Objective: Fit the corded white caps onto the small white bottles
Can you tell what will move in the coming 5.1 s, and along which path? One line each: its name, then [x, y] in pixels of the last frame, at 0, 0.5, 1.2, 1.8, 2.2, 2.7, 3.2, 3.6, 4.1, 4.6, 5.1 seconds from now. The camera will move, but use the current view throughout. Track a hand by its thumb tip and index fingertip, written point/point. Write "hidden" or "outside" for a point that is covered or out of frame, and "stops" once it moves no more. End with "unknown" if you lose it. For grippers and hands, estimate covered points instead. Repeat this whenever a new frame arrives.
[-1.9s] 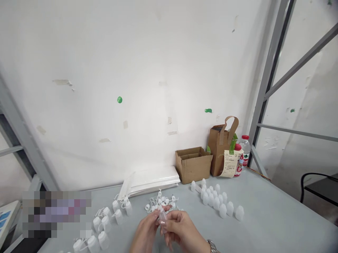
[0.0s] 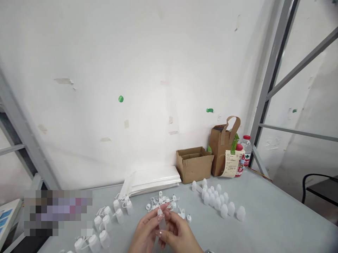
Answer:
small translucent white bottle: [162, 220] [163, 220] [164, 220] [164, 221] [164, 220] [164, 218] [163, 218] [161, 217] [166, 210] [173, 202] [167, 205]
white corded cap: hidden hidden hidden hidden hidden hidden hidden hidden hidden [153, 220] [157, 208]
left hand: [163, 212]/[168, 203] [159, 213]/[169, 202] [159, 213]/[169, 207] [159, 213]/[167, 206] [159, 216]/[168, 204] [155, 211]/[166, 204] [156, 212]/[165, 204] [160, 210]/[164, 204] [156, 206]/[162, 200] [157, 219]/[155, 222] [160, 207]/[158, 206]
right hand: [156, 233]/[159, 223] [156, 229]/[159, 223] [157, 228]/[159, 225] [161, 227]/[159, 222] [159, 226]/[158, 225] [161, 225]/[162, 225] [163, 224]/[161, 229] [160, 225]/[157, 219] [164, 217]/[164, 213] [170, 206]/[170, 204] [168, 211]/[167, 208]

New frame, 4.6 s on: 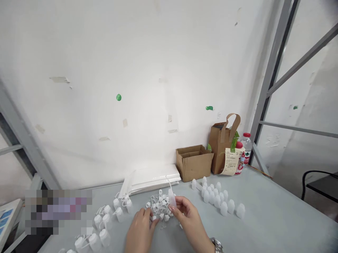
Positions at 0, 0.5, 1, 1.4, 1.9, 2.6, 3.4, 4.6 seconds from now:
small translucent white bottle: [172, 200] [167, 203] [167, 210] [168, 209] [166, 214] [162, 216] stops
white corded cap: [153, 218] [157, 206] [157, 206] [158, 205] [158, 206] [157, 208] stops
left hand: [157, 218]/[155, 220] [159, 205]/[158, 204] [158, 205]/[157, 201] [158, 205]/[159, 197] [156, 204]/[158, 197] [155, 205]/[157, 201] stops
right hand: [169, 204]/[169, 202] [168, 210]/[167, 206] [167, 216]/[167, 211] [172, 212]/[167, 208] [171, 215]/[165, 210] [170, 218]/[163, 213] [164, 221]/[164, 217] [161, 218]/[160, 220]

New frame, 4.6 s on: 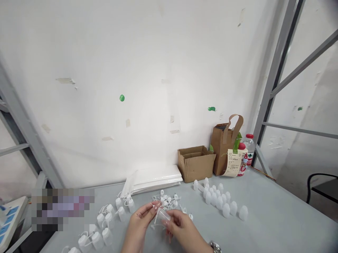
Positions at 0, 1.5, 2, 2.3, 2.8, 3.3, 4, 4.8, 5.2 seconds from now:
small translucent white bottle: [164, 216] [165, 218] [165, 221] [170, 205] [171, 202] [168, 214] [167, 216] stops
white corded cap: [158, 208] [159, 211] [161, 213] [164, 200] [165, 199] [160, 208] [159, 210] stops
left hand: [159, 205]/[159, 203] [159, 207]/[159, 205] [160, 208]/[159, 206] [166, 212]/[165, 204] [160, 206]/[158, 202] [152, 204]/[153, 197] [152, 205]/[154, 199] stops
right hand: [162, 219]/[161, 221] [168, 209]/[166, 227] [166, 217]/[168, 232] [170, 209]/[169, 211] [174, 207]/[173, 205] [171, 219]/[169, 217] [169, 222]/[168, 220] [169, 223]/[169, 222] [171, 223]/[170, 224]

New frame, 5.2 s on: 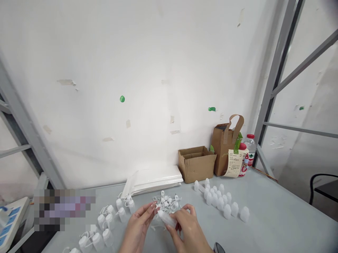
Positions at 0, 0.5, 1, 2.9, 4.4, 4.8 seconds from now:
small translucent white bottle: [167, 219] [168, 219] [167, 218] [121, 231] stops
small translucent white bottle: [196, 186] [196, 186] [196, 186] [196, 186] [179, 199] [180, 203]
white corded cap: [160, 213] [160, 214] [161, 212] [120, 225] stops
left hand: [154, 207]/[155, 202] [158, 206]/[156, 204] [158, 204]/[160, 206] [168, 221]/[167, 209] [156, 214]/[155, 213] [157, 208]/[159, 212]
right hand: [171, 224]/[170, 225] [170, 225]/[170, 224] [169, 223]/[169, 223] [161, 202]/[159, 197] [176, 202]/[174, 196] [175, 205]/[172, 197]

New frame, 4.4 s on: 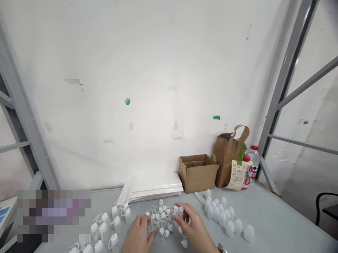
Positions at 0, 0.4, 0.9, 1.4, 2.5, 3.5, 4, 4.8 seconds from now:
small translucent white bottle: [180, 212] [180, 216] [175, 223] [173, 225] [169, 234] [172, 237] [172, 235] [174, 234]
white corded cap: hidden [154, 220] [156, 217] [156, 217] [161, 226] [164, 227] stops
left hand: [153, 226]/[152, 225] [155, 219]/[157, 224] [156, 218]/[157, 215] [157, 215]/[156, 217] [161, 223]/[162, 223] [164, 225]/[166, 225] [163, 226]/[163, 226] [161, 223]/[163, 222]
right hand: [175, 215]/[174, 207] [175, 218]/[172, 208] [171, 229]/[167, 226] [170, 230]/[168, 227] [166, 242]/[164, 237] [171, 247]/[167, 236] [171, 243]/[168, 236] [174, 241]/[167, 230]

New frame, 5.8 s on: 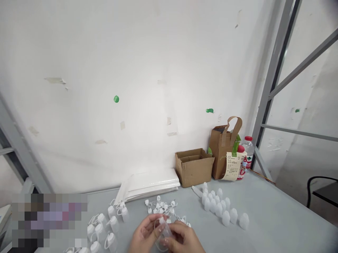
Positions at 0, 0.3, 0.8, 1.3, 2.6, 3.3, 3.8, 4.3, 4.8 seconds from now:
right hand: [161, 239]/[159, 236] [162, 237]/[164, 233] [167, 241]/[164, 234] [165, 235]/[165, 233] [163, 238]/[166, 238] [168, 234]/[169, 235] [171, 234]/[167, 233] unknown

